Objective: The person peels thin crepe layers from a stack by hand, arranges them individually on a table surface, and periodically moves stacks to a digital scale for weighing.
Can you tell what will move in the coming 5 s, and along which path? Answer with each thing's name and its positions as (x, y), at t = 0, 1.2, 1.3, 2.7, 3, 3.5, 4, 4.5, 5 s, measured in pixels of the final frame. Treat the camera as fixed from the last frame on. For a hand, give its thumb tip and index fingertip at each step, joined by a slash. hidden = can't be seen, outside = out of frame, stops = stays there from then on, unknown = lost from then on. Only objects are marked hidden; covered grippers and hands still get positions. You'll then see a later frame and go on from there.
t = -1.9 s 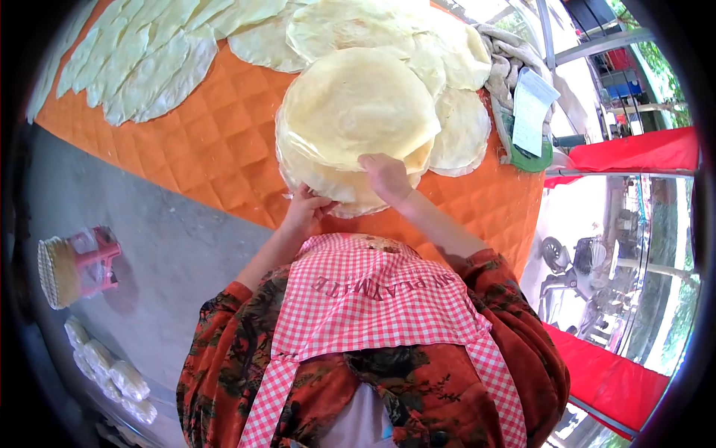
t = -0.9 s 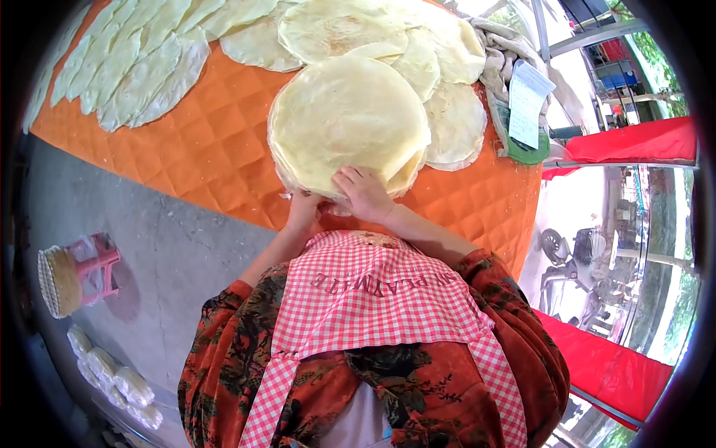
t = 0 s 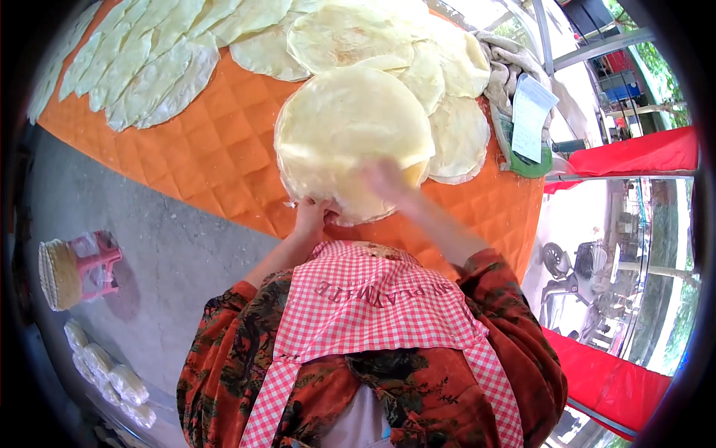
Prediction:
stack of thin round crepes: (354, 140) (366, 113) (358, 138) (355, 138) (357, 139) (357, 140) (356, 138) (359, 137) (359, 112)
left hand: (330, 197)/(330, 192) (333, 195)/(331, 189) (334, 197)/(332, 189) (295, 167)/(288, 162) (294, 159)/(300, 157) (307, 179)/(300, 159) (317, 187)/(301, 164) (315, 184)/(298, 166) (308, 182)/(299, 167)
right hand: (365, 170)/(361, 167) (386, 149)/(375, 143) (365, 185)/(360, 181) (375, 159)/(372, 150) (365, 168)/(364, 154) (364, 168)/(363, 157) (363, 172)/(366, 161) (348, 183)/(356, 171) (401, 97)/(401, 98)

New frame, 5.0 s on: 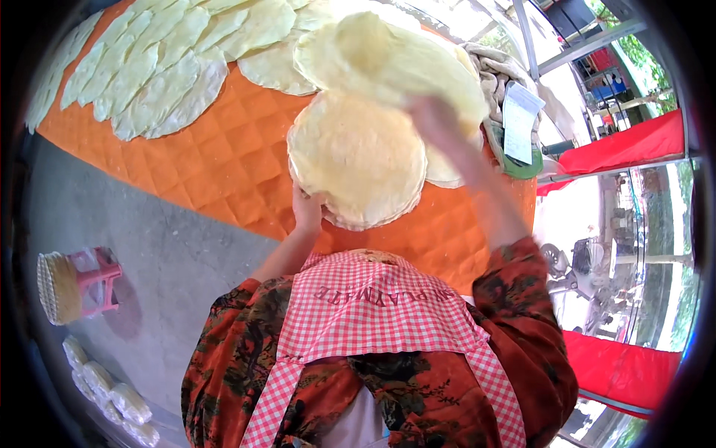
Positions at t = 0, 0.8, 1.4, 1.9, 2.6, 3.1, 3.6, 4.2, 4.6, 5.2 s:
stack of thin round crepes: (369, 123) (364, 150) (366, 151) (368, 151) (368, 150) (380, 129) (367, 150) stops
left hand: (319, 190)/(310, 176) (318, 170)/(320, 167) (318, 208)/(311, 200) (331, 196)/(327, 200) (329, 187)/(335, 184) (306, 194)/(293, 184) (314, 194)/(312, 197) (313, 193)/(311, 193) (310, 191)/(305, 192) (318, 187)/(325, 185)
right hand: (408, 108)/(409, 109) (395, 146)/(395, 146) (372, 192)/(363, 187) (375, 187)/(363, 179) (351, 210)/(358, 188) (411, 143)/(401, 133) (374, 187)/(366, 179) (363, 201)/(357, 193) stops

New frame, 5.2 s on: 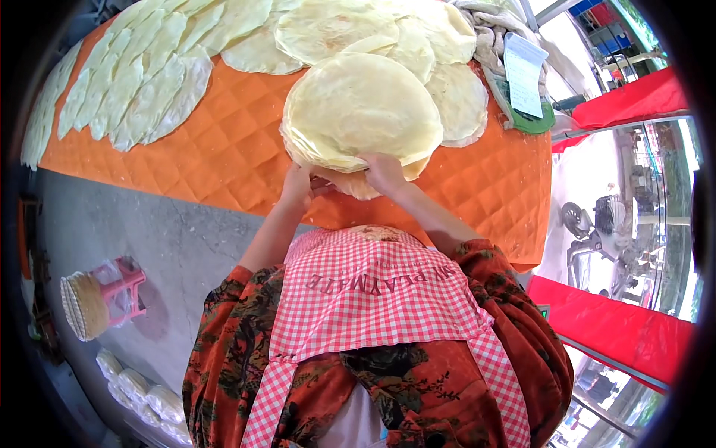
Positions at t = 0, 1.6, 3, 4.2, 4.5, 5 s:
stack of thin round crepes: (361, 121) (368, 93) (360, 117) (353, 143) stops
left hand: (314, 163)/(322, 160) (343, 186)/(329, 174) (316, 159)/(320, 158) (315, 188)/(308, 164) (314, 188)/(304, 163) (310, 189)/(301, 162)
right hand: (368, 167)/(357, 158) (413, 40)/(414, 38) (347, 187)/(346, 152) (413, 146)/(429, 134) (409, 145)/(420, 144) (412, 179)/(417, 187)

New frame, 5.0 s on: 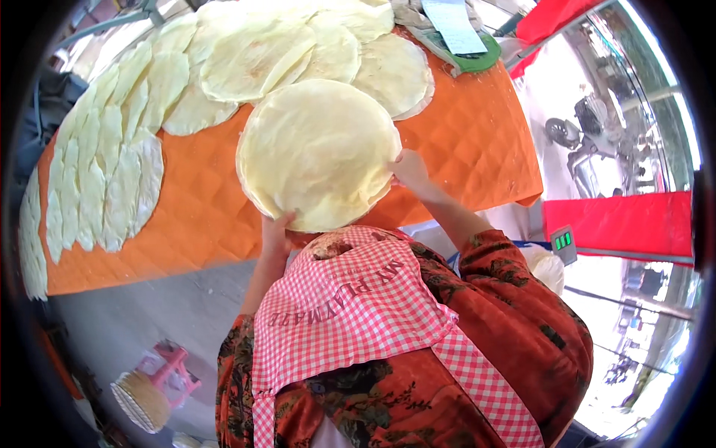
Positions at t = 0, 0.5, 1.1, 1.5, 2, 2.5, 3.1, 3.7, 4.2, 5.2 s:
left hand: (294, 214)/(276, 193) (292, 212)/(280, 192) (276, 214)/(268, 199) (276, 216)/(268, 199) (274, 217)/(264, 201) (277, 214)/(269, 197) (282, 216)/(272, 199) (282, 210)/(274, 194) (287, 207)/(272, 193) (278, 173)/(280, 171)
right hand: (384, 164)/(393, 170) (379, 143)/(386, 132) (380, 156)/(387, 150) (380, 154)/(388, 141) (367, 147)/(368, 135) (351, 123)/(346, 114) (379, 147)/(388, 146) (359, 143)/(359, 135) (381, 152)/(389, 147) (370, 199)/(361, 167)

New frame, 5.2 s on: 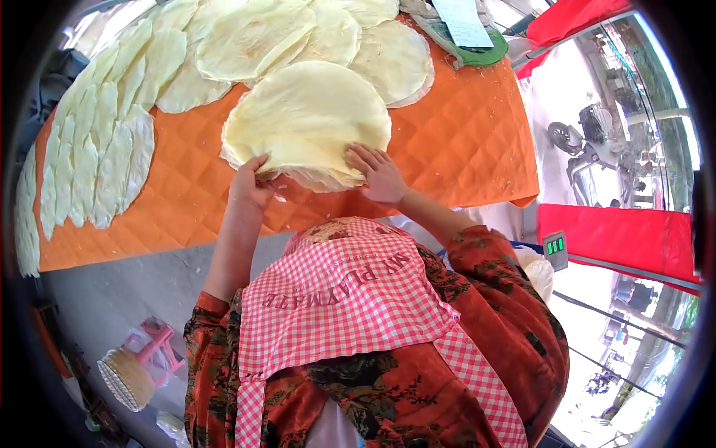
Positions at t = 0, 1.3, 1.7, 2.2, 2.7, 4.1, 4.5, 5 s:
stack of thin round crepes: (308, 125) (284, 163) (286, 162) (317, 151) (330, 148) (381, 200) (525, 284) (557, 319)
left hand: (265, 154)/(267, 153) (238, 213)/(228, 210) (244, 206)/(240, 202) (275, 203)/(273, 193) (290, 209)/(283, 201) (296, 168)/(299, 154) (517, 237)/(519, 214) (556, 278)/(562, 270)
right hand: (358, 186)/(349, 153) (341, 115)/(347, 111) (345, 131)/(338, 122) (379, 131)/(376, 128) (386, 170)/(371, 166) (421, 218)/(427, 200) (516, 308)/(522, 300) (520, 352)/(522, 352)

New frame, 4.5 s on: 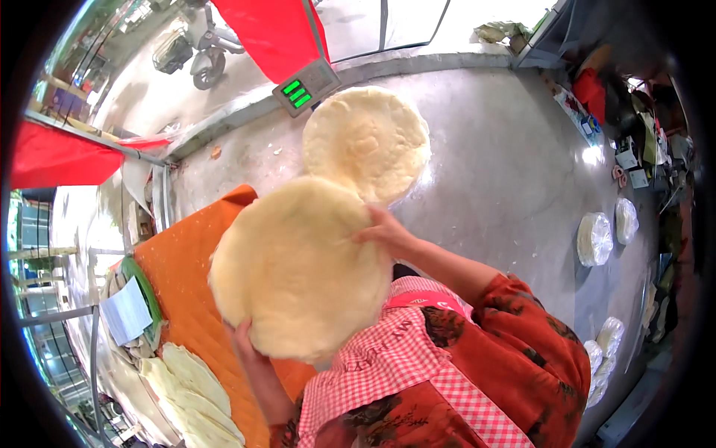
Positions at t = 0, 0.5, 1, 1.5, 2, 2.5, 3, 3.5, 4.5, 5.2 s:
stack of thin round crepes: (302, 269) (361, 144) (362, 142) (345, 144) stops
small bunch of browned crepes: (192, 412) (192, 412) (192, 412) (192, 412) (192, 412) (192, 412) (192, 412) (218, 427) (202, 406) (203, 397)
left hand: (248, 319)/(232, 299) (302, 148)/(294, 127) (324, 148)/(318, 140) (303, 151)/(288, 133) (270, 314)/(254, 312) (344, 404)/(335, 406) outside outside outside outside
right hand: (354, 238)/(345, 217) (441, 174)/(445, 159) (420, 182)/(425, 174) (448, 190)/(467, 195) (388, 145)/(391, 139) (314, 323)/(316, 321) (233, 419)/(236, 415) (203, 409)/(201, 405) (186, 384)/(182, 374) (197, 381)/(197, 373)

